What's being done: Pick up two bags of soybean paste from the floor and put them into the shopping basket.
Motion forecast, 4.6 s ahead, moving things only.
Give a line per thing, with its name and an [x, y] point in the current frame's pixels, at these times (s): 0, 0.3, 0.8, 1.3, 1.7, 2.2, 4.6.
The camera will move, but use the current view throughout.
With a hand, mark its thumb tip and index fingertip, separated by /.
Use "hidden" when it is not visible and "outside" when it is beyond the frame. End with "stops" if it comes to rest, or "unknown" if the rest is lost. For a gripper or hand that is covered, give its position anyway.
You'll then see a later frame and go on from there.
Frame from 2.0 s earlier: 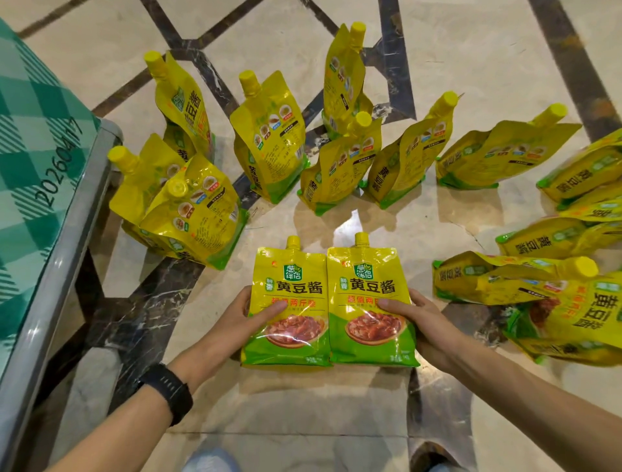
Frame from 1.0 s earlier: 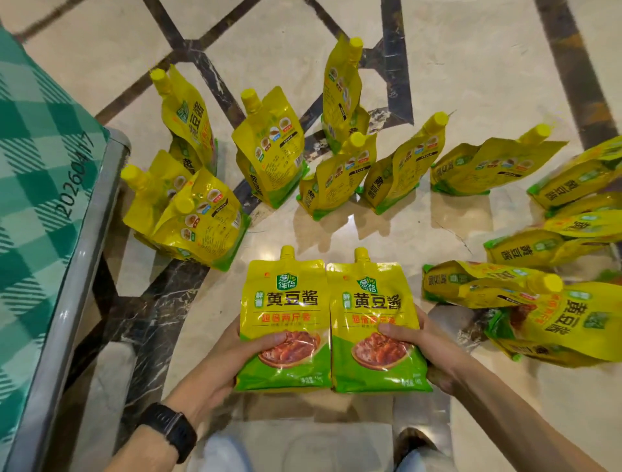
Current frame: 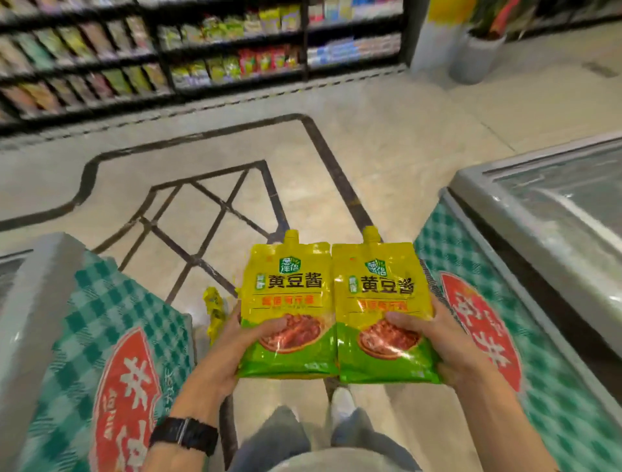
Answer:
yellow-green soybean paste pouch: [289, 309] [335, 316] outside hidden hidden hidden hidden
yellow-green soybean paste pouch: [383, 311] [439, 366] outside hidden hidden hidden hidden
left hand: [292, 339]/[279, 299] [330, 342]/[325, 293] outside/[548, 465] unknown
right hand: [386, 332]/[383, 291] [434, 379]/[451, 340] outside unknown

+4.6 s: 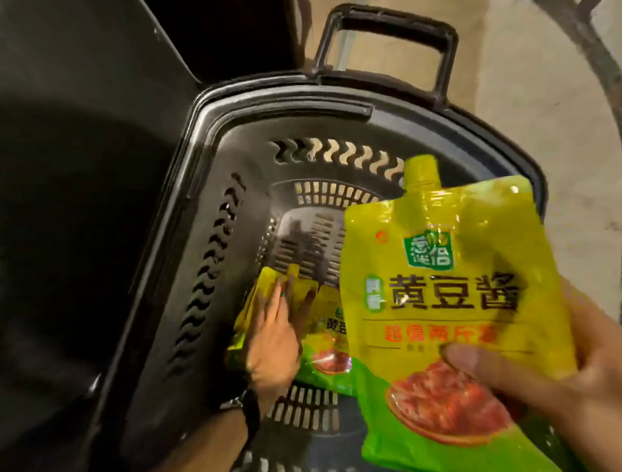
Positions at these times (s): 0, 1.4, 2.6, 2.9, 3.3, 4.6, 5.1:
left hand: [305, 336]/[298, 277] [294, 325]/[295, 289] [298, 338]/[303, 312] [308, 361]/[309, 310] unknown

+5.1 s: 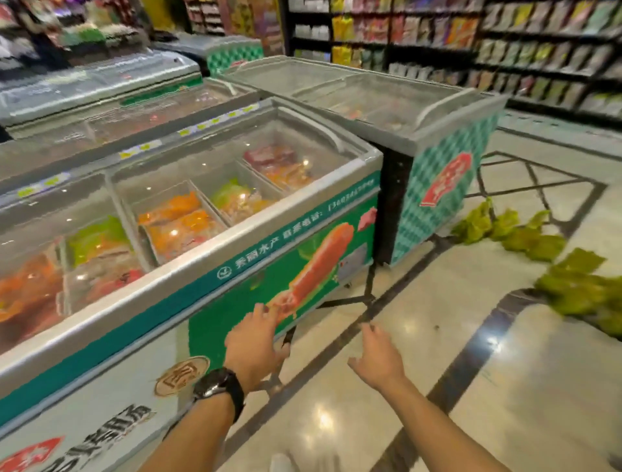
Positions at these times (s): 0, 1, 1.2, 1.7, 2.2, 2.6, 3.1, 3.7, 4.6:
left hand: [291, 343]/[280, 307] [455, 219]/[457, 202] [496, 203]/[497, 187] [526, 172]/[527, 161] [515, 165]/[515, 161] [490, 209]/[492, 204] [484, 215]/[492, 213] [480, 221]/[487, 223] [478, 235]/[479, 229]
right hand: [348, 354]/[357, 324] [502, 253]/[519, 244] [538, 243]/[552, 236] [569, 200]/[580, 193] [557, 182]/[564, 183] [526, 221]/[534, 220] [524, 223]/[527, 226] [519, 233]/[522, 225] [517, 237]/[517, 236]

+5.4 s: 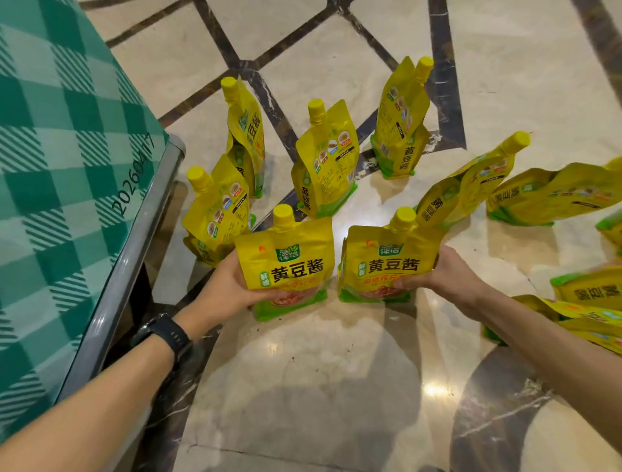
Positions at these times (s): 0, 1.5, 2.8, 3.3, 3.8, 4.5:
yellow-green soybean paste pouch: [287, 268] [296, 304] hidden hidden hidden hidden
yellow-green soybean paste pouch: [389, 261] [373, 305] hidden hidden hidden hidden
left hand: [279, 295]/[268, 251] [298, 333]/[291, 293] unknown
right hand: [396, 288]/[395, 250] [371, 324]/[369, 296] unknown

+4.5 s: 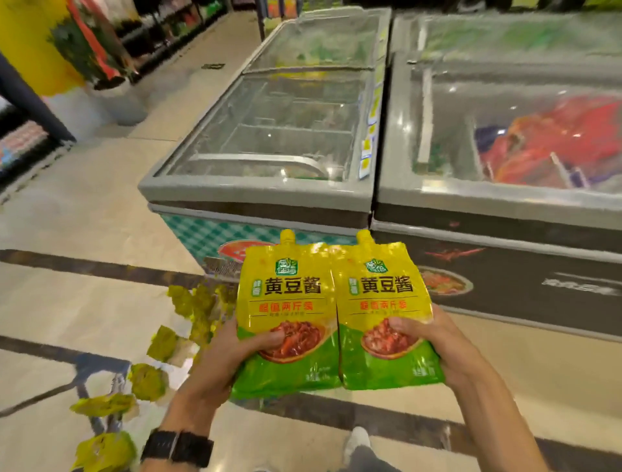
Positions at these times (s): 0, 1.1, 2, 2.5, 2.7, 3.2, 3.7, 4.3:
yellow-green soybean paste pouch: [288, 319] outside outside outside outside outside outside outside
yellow-green soybean paste pouch: [385, 314] outside outside outside outside outside outside outside
left hand: [288, 351]/[280, 308] [618, 222]/[614, 236] outside outside outside outside outside outside
right hand: [393, 338]/[377, 304] outside outside outside outside outside outside outside

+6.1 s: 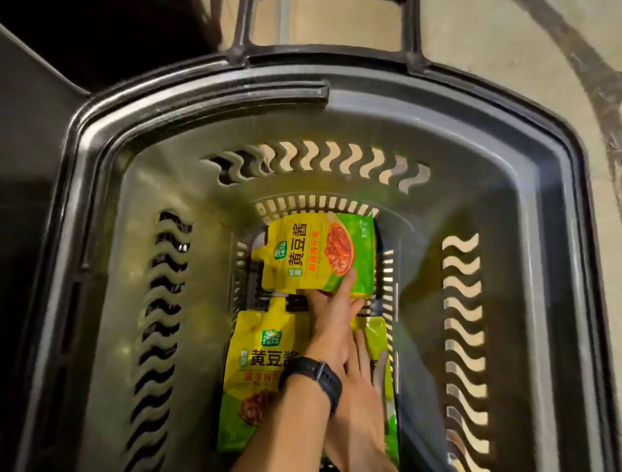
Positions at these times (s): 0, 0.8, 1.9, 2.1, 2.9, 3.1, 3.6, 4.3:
yellow-green soybean paste pouch: [317, 253] [321, 259] [354, 325] [354, 325] hidden hidden hidden hidden
yellow-green soybean paste pouch: [367, 375] [355, 383] [350, 382] [350, 382] [350, 382] [350, 382] hidden hidden
left hand: [356, 271]/[326, 265] [338, 272]/[333, 229] outside/[259, 439] unknown
right hand: [320, 361]/[345, 316] [321, 390]/[327, 341] outside/[506, 395] unknown

